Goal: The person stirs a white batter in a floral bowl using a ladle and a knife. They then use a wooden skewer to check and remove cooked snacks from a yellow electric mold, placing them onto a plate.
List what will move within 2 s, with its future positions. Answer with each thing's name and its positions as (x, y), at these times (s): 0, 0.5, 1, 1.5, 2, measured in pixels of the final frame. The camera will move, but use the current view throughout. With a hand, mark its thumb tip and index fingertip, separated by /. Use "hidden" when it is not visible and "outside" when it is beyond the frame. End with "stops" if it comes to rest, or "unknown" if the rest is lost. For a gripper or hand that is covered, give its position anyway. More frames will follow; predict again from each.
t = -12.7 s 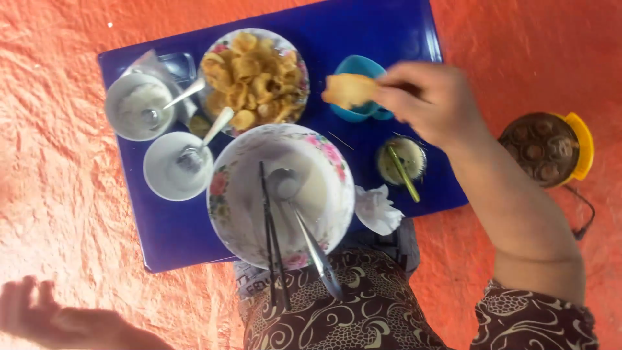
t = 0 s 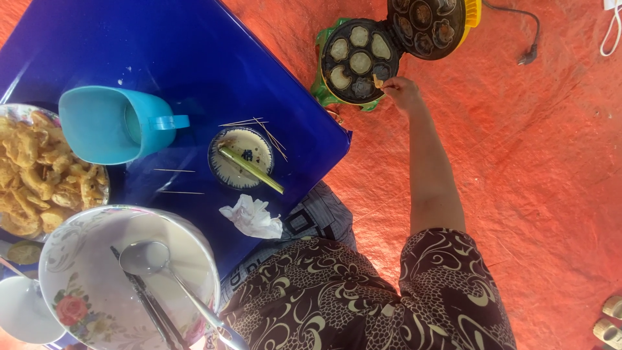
golden rounded snack: (377, 82) (376, 82) (400, 52) (92, 81) (75, 114)
small wooden skewer: (386, 87) (387, 84) (424, 62) (101, 64) hidden
right hand: (385, 91)/(382, 86) (388, 85)/(385, 81) (417, 64)/(418, 65) (106, 60)/(106, 64) (86, 82)/(101, 105)

